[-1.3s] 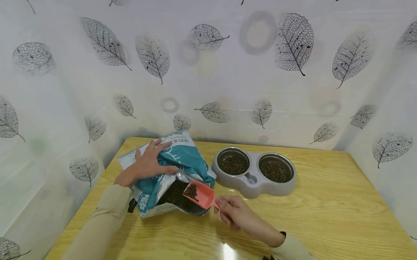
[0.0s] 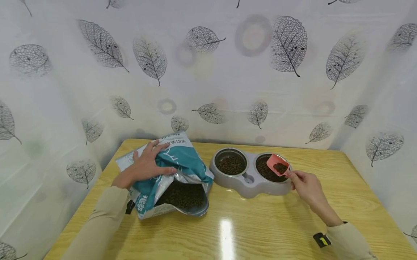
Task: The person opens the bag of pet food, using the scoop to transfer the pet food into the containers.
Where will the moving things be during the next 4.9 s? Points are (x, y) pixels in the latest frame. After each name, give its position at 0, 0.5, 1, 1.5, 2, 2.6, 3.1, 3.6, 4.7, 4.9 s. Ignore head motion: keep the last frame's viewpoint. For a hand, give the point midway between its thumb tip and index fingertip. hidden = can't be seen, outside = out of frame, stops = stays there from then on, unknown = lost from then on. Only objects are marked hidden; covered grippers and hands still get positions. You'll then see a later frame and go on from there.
teal and white pet food bag: hidden (166, 176) (166, 175) (166, 175) (168, 174) (168, 174) (168, 174) (167, 173) (152, 155) (149, 148)
pink plastic scoop: (279, 166) (280, 167) (283, 165) (290, 162) (308, 177) (305, 179) (309, 180) stops
right hand: (286, 174) (286, 174) (287, 177) (296, 173) (316, 192) (310, 199) (281, 186) (215, 185) (199, 129) (191, 114)

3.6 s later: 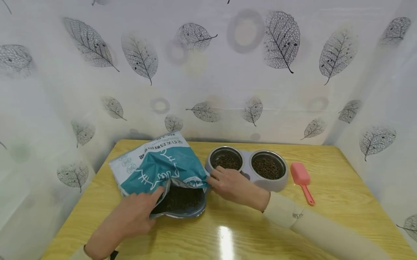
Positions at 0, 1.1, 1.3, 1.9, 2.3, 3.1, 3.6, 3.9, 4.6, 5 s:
teal and white pet food bag: (162, 175) (145, 157) (142, 150) (142, 148) (143, 150) stops
left hand: (159, 206) (96, 147) (91, 130) (91, 128) (105, 129) (110, 127) (106, 129) (109, 128) (113, 131) (122, 126)
right hand: (210, 185) (192, 129) (184, 114) (176, 111) (169, 116) (165, 116) (168, 116) (168, 115) (163, 119) (157, 117)

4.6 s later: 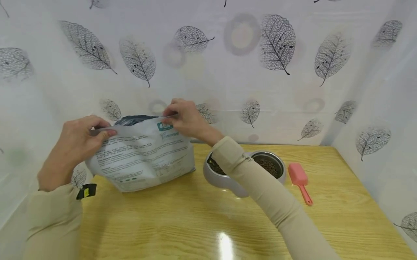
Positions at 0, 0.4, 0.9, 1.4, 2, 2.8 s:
left hand: (111, 132) (120, 128) (119, 130) (127, 130) (135, 127) (124, 134)
right hand: (161, 120) (155, 119) (154, 123) (148, 124) (147, 123) (148, 127)

